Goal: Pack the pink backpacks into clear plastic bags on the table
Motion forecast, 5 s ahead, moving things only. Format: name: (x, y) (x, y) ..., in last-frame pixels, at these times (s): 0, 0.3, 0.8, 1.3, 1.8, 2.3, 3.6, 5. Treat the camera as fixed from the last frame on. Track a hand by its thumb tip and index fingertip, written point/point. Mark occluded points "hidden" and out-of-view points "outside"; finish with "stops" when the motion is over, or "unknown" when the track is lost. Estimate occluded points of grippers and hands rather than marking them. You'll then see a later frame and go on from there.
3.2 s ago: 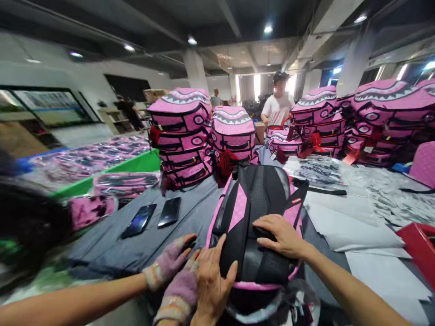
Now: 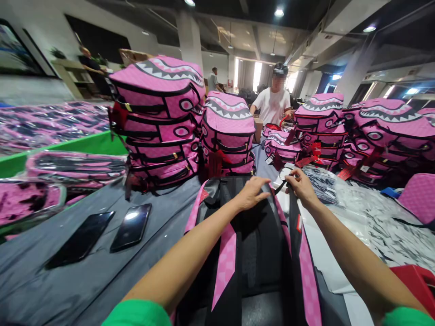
pink and black backpack: (250, 263) (249, 264) (246, 270) (245, 282) (242, 254) (241, 239) (239, 214) (242, 247)
left hand: (267, 195)/(270, 184) (274, 205)/(279, 208) (283, 207)/(287, 195) (271, 223)/(269, 228) (248, 228)/(234, 244) (223, 177)/(221, 181) (255, 221)/(250, 205) (245, 224)/(240, 216)
right hand: (282, 179)/(285, 181) (273, 212)/(277, 209) (300, 205)/(296, 206) (268, 182)/(274, 177) (242, 194)/(247, 178) (245, 196)/(249, 185) (248, 196)/(246, 191) (244, 210)/(242, 207)

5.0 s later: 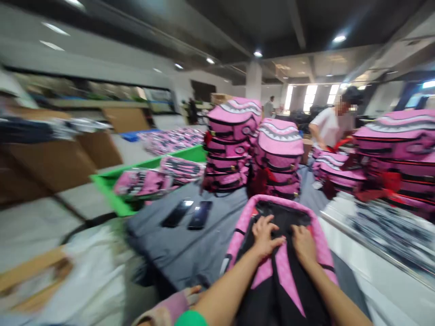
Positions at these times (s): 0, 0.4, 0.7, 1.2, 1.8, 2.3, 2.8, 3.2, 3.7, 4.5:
pink and black backpack: (280, 267) (288, 265) (276, 269) (293, 264) (273, 254) (287, 303) (284, 298) (288, 291) (287, 279) (286, 281)
left hand: (286, 244)/(282, 234) (290, 238)/(286, 236) (290, 246)/(291, 239) outside (276, 270)/(287, 261) outside/(300, 298) (285, 248)/(279, 225) (296, 246)/(290, 224) (297, 249)/(290, 229) (293, 239)/(292, 226)
right hand: (286, 230)/(284, 226) (271, 262)/(266, 255) (276, 277)/(274, 267) (294, 252)/(289, 251) (256, 321)/(256, 316) (295, 235)/(296, 219) (295, 233)/(292, 224) (307, 223)/(301, 212) (291, 213)/(292, 209) (289, 221)/(287, 210)

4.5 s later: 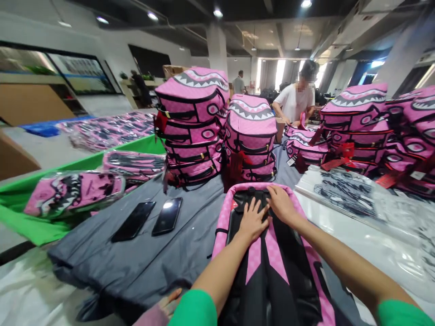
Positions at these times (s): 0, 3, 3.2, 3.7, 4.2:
pink and black backpack: (268, 258) (267, 260) (262, 271) stops
clear plastic bag: hidden (288, 214) (285, 221) (284, 225) hidden
left hand: (271, 217)/(269, 205) (269, 241)/(254, 215) (248, 225)/(251, 225) (204, 311)/(205, 305) unknown
right hand: (266, 201)/(263, 190) (280, 211)/(277, 213) unknown

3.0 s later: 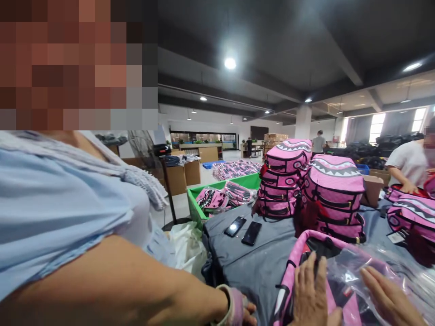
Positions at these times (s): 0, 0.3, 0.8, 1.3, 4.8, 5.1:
clear plastic bag: (370, 285) (363, 287) (366, 307) hidden (329, 306) (325, 308)
left hand: (340, 304)/(323, 262) (316, 267)/(320, 269) outside unknown

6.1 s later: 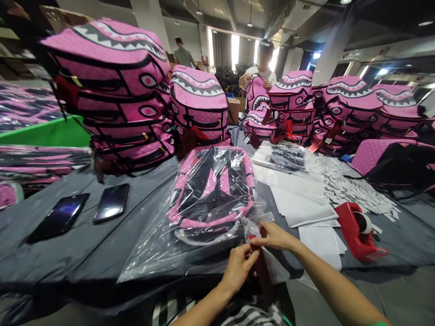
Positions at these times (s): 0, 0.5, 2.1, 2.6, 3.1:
clear plastic bag: (207, 206) (207, 206) (218, 198) (222, 200) (227, 203)
white tissue paper wrap: (271, 254) (267, 244) (269, 232) hidden hidden
left hand: (260, 247)/(258, 257) (262, 239)/(260, 256) (257, 240)/(267, 226) unknown
right hand: (250, 243)/(258, 236) (278, 248)/(273, 246) (273, 193)/(265, 199) unknown

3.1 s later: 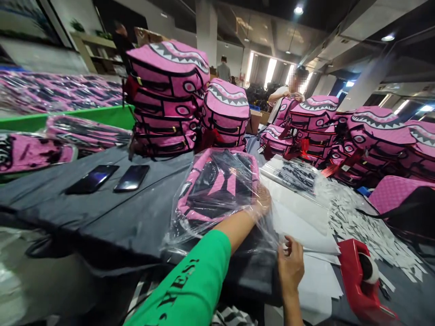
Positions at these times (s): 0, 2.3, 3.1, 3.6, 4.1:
clear plastic bag: (223, 204) (224, 214) (219, 215) (218, 208) (217, 211)
right hand: (280, 239)/(283, 234) (275, 255)/(280, 264) (292, 268)/(290, 266) (284, 239)/(283, 241) (286, 239)/(284, 241)

